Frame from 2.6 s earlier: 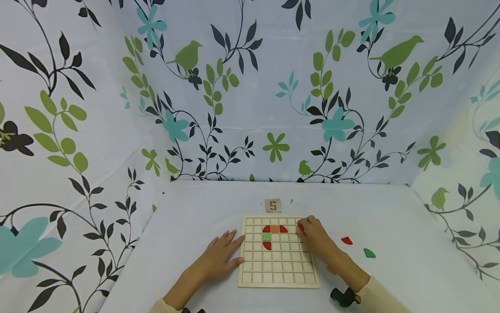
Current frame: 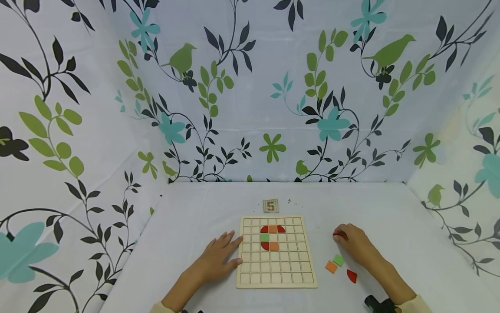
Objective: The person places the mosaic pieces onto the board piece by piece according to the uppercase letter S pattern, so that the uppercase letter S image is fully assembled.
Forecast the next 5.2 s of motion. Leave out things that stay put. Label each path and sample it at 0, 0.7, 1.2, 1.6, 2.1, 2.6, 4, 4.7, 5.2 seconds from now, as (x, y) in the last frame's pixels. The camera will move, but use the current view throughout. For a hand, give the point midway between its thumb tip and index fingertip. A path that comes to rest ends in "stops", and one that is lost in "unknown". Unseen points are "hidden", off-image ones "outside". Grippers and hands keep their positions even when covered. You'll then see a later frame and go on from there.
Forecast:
red quarter-circle tile: (338, 235) (333, 233) (321, 230) (299, 229) (285, 242) (281, 246) stops
light green square tile: (338, 260) (338, 260) (338, 260) (338, 260) (338, 260) (338, 260) (336, 251) (324, 240) (298, 244)
right hand: (329, 237) (327, 233) (313, 232) (292, 230) (277, 246) (274, 249) (330, 251) (316, 241) (290, 244)

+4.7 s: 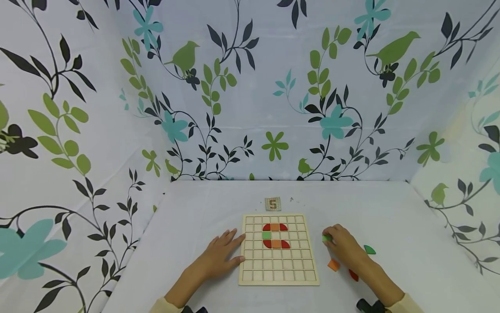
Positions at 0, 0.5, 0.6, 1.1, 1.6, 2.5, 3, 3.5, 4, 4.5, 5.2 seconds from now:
light green square tile: (327, 238) (300, 242) (294, 247) (288, 255) stops
dark green quarter-circle tile: (370, 250) (370, 250) (370, 250) (370, 250) (370, 250) (370, 250) (370, 249) (367, 249) (366, 251) (361, 246) (319, 238)
right hand: (319, 239) (293, 242) (287, 249) (282, 258) (281, 257) (313, 251) (359, 247) (358, 249) (357, 250) (352, 247) (311, 240)

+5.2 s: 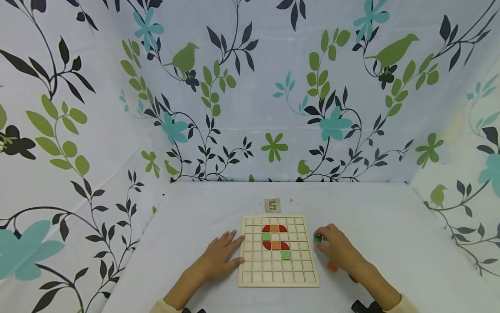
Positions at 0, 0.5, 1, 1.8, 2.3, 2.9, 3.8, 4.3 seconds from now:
dark green quarter-circle tile: (318, 239) (289, 265) stops
right hand: (310, 241) (283, 267) (281, 272) (282, 267) (282, 266) (332, 257) (343, 275) (327, 267)

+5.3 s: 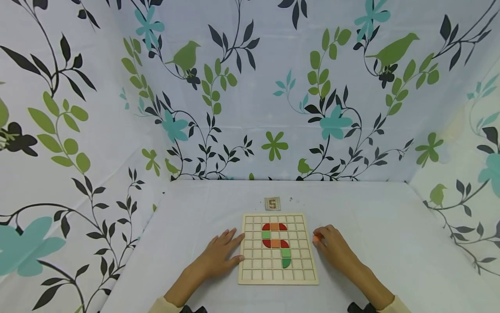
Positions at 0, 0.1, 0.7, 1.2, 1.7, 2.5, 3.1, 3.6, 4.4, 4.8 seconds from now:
orange square tile: (316, 238) (310, 234) (278, 262) stops
red quarter-circle tile: (352, 273) (352, 273) (352, 273) (352, 273) (352, 273) (352, 273) (346, 261) (344, 259) (333, 248) (328, 239)
right hand: (308, 238) (301, 235) (271, 263) (271, 266) (271, 267) (334, 261) (335, 262) (335, 261) (328, 250) (323, 243)

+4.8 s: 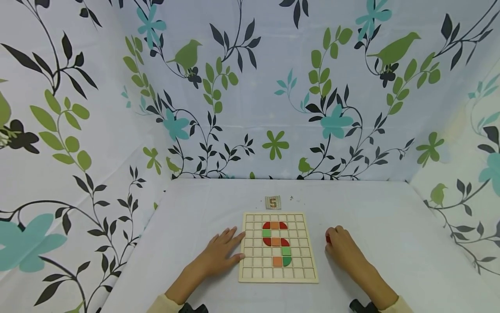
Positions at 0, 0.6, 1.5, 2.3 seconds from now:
red quarter-circle tile: (328, 238) (306, 233) (267, 261) (268, 261)
right hand: (323, 241) (299, 236) (260, 263) (260, 262)

